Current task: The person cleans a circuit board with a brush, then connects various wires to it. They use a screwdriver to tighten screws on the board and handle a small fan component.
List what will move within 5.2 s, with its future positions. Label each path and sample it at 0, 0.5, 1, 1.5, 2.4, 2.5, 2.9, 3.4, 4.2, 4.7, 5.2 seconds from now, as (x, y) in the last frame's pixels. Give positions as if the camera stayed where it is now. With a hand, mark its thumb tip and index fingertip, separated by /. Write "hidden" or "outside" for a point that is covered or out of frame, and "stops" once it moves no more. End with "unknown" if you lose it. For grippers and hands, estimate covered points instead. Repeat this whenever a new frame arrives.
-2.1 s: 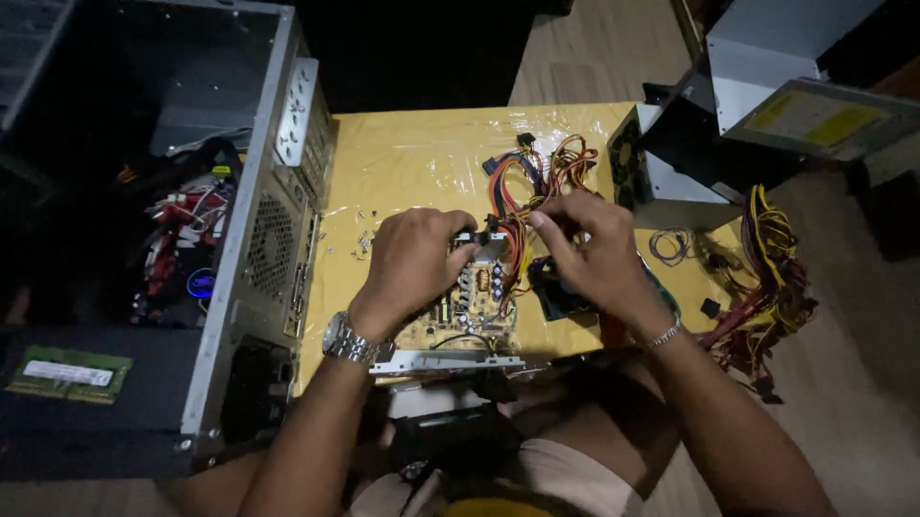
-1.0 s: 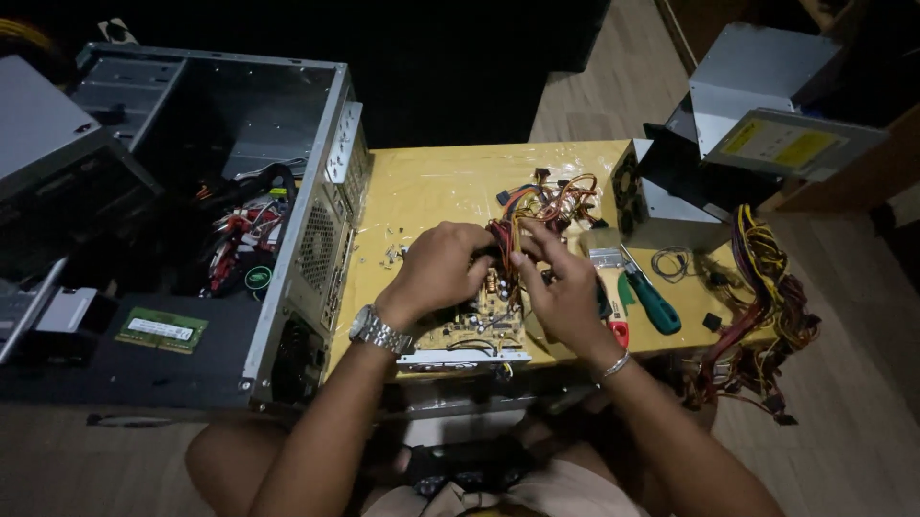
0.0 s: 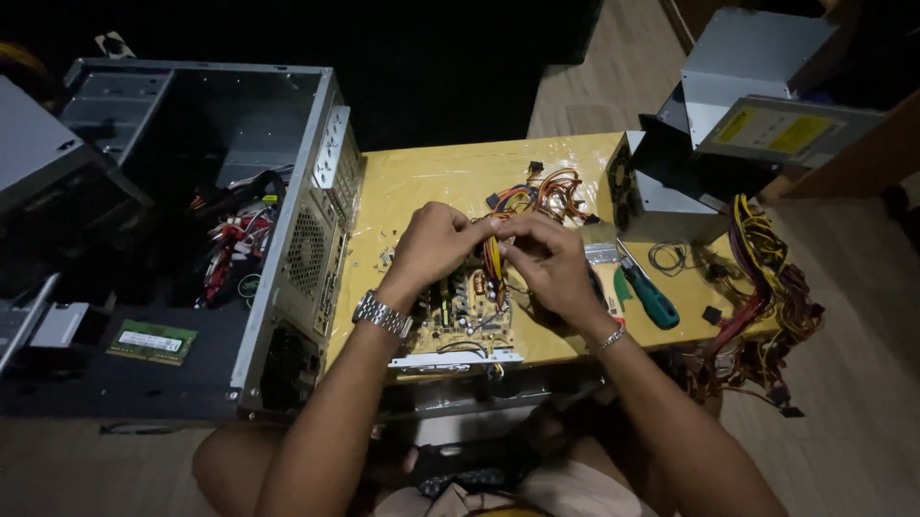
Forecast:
left hand: (495, 225)/(466, 263) (487, 233)/(472, 261) (481, 237)/(466, 265) (468, 246)/(456, 274) (477, 252)/(481, 241) (476, 251)/(484, 235) (476, 252)/(484, 236) (479, 250)/(487, 235) (482, 249)/(488, 235) (483, 255)/(487, 242) (471, 263)/(481, 237)
right hand: (494, 248)/(497, 236) (496, 241)/(495, 227) (489, 240)/(496, 223) (487, 245)/(486, 226) (493, 255)/(496, 249) (483, 268)/(489, 259) (478, 266)/(478, 261) (480, 264)/(479, 255) (481, 266)/(482, 254) (484, 275)/(481, 264) (484, 271)/(489, 265)

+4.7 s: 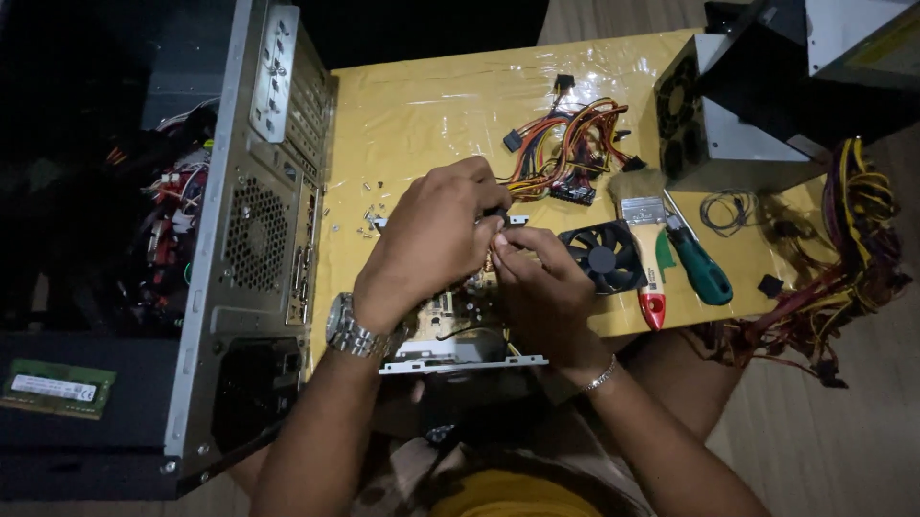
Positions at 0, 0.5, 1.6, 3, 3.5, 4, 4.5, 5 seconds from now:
open power supply chassis with circuit board: (457, 296) (453, 297) (445, 313) (428, 294) (425, 300) (428, 284) (428, 264) (442, 255)
bundle of colored power supply wires: (563, 152) (561, 162) (545, 166) (572, 193) (573, 200) (575, 210) (570, 230) (570, 227)
left hand: (498, 229)/(504, 211) (483, 243)/(496, 209) (468, 294)/(453, 248) (401, 373)/(425, 353) (566, 346)/(510, 309) (523, 317)/(511, 290) (481, 329)/(488, 304) (488, 331)/(506, 306)
right hand: (499, 252)/(495, 239) (499, 253)/(506, 245) (498, 220)/(498, 206) (537, 271)/(539, 268) (537, 279)/(524, 271) (541, 312)/(524, 287) (515, 328)/(500, 334) (535, 339)/(515, 324)

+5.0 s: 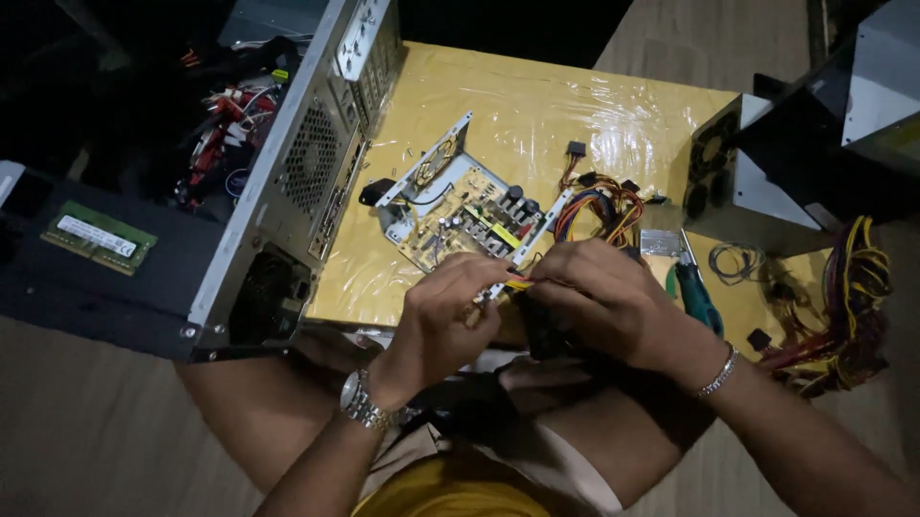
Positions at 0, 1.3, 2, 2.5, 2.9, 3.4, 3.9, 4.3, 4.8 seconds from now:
open power supply chassis with circuit board: (469, 220) (521, 187) (528, 190) (528, 199) (531, 201) (526, 200) (521, 198) (522, 195) (529, 190)
bundle of colored power supply wires: (597, 215) (638, 201) (646, 215) (647, 219) (648, 225) (644, 224) (641, 221) (642, 218) (647, 214)
left hand: (494, 298)/(519, 276) (530, 261)/(548, 239) (528, 258)/(550, 255) (533, 262)/(554, 270) (528, 264)/(550, 275) (528, 266)/(549, 273) (533, 267)/(547, 253) (538, 256)/(545, 251) (544, 260)/(544, 248)
right hand: (540, 308)/(524, 293) (566, 264)/(556, 248) (564, 291)/(554, 271) (557, 285)/(563, 270) (546, 276)/(548, 275) (551, 273)/(547, 271) (543, 270)/(546, 270) (544, 273)/(537, 268) (550, 274)/(555, 255)

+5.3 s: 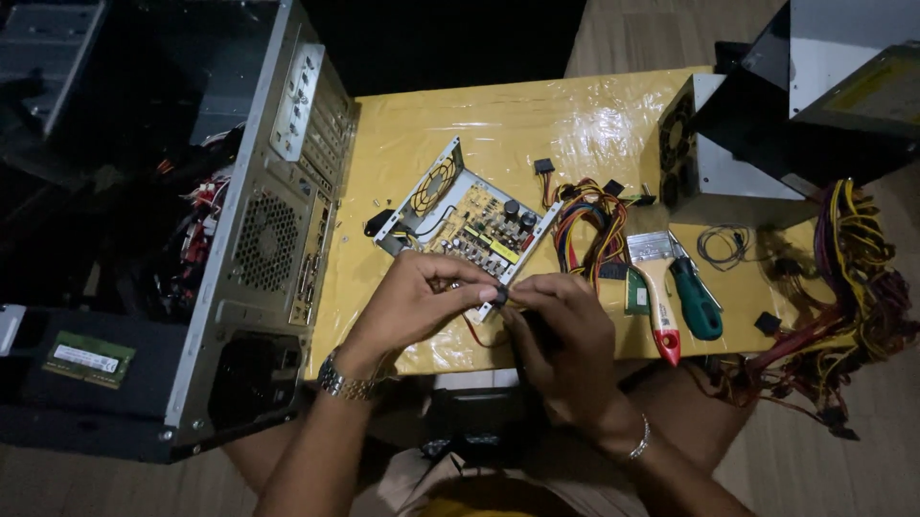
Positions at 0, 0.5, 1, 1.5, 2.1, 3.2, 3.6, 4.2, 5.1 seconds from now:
bundle of colored power supply wires: (588, 230) (589, 229) (587, 230) (586, 230) (584, 226) (574, 233) (566, 234) (567, 230) (578, 228)
right hand: (505, 309)/(508, 298) (506, 312)/(513, 309) (509, 308)/(512, 296) (511, 307)/(514, 307) (502, 305)/(513, 294) (499, 304)/(501, 309) (493, 303)/(501, 303) (496, 310)/(507, 294) (517, 273)/(509, 265)

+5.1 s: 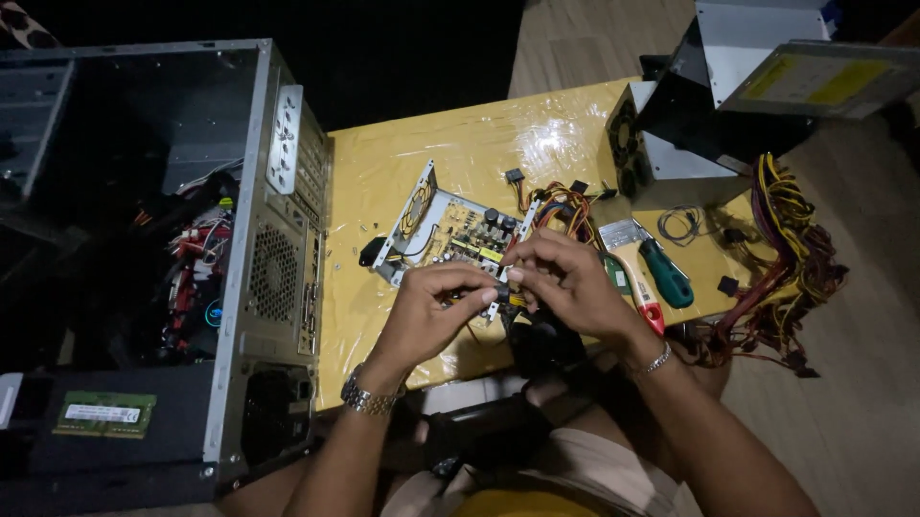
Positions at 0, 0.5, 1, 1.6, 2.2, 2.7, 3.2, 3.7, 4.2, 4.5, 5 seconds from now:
bundle of colored power supply wires: (563, 218) (566, 227) (564, 227) (562, 224) (565, 225) (566, 232) (565, 232) (568, 230) (572, 236) stops
left hand: (496, 292)/(500, 289) (497, 294)/(502, 288) (500, 293)/(502, 287) (500, 292)/(496, 287) (495, 289)/(495, 285) (486, 297)/(498, 286) (492, 301)/(500, 291) (490, 300)/(504, 292) (492, 305)/(507, 296) (491, 307)/(503, 288) (430, 309)/(412, 273)
right hand: (515, 267)/(506, 261) (509, 297)/(508, 291) (510, 294)/(507, 291) (506, 314)/(505, 297) (504, 310)/(508, 287) (509, 311)/(509, 291) (505, 299)/(505, 291) (513, 304)/(514, 308) (497, 315)/(506, 321) (505, 320)/(513, 295) (545, 379)/(544, 351)

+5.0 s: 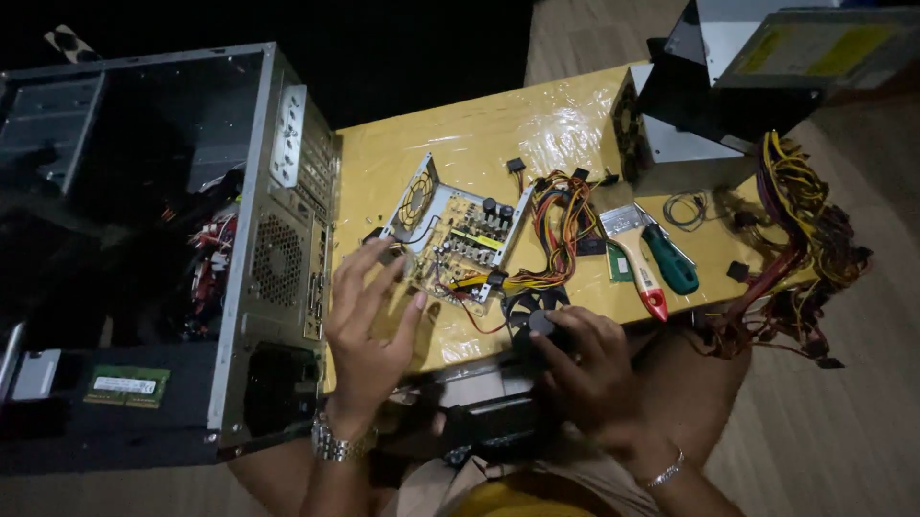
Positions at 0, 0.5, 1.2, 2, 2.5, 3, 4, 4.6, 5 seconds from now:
open power supply chassis with circuit board: (456, 236) (460, 244) (460, 279) (451, 280) (463, 263) (485, 269) (501, 256) (511, 251) (501, 246)
small black cooling fan: (535, 316) (578, 355) (557, 356) (532, 329) (540, 246) (554, 229) (599, 213) stops
left hand: (422, 290)/(401, 253) (398, 267)/(390, 241) (420, 335)/(413, 315) (402, 251)/(381, 221) (431, 311)/(385, 273) (474, 371)/(442, 321) (524, 329)/(515, 303) (557, 290)/(549, 272) (528, 237)/(517, 217)
right hand: (543, 361)/(537, 331) (596, 377)/(598, 348) (586, 370)/(592, 342) (570, 342)/(567, 318) (574, 244)/(560, 231) (579, 227)/(579, 208) (563, 353)/(579, 327) (576, 289)/(581, 269) (557, 221)/(552, 223)

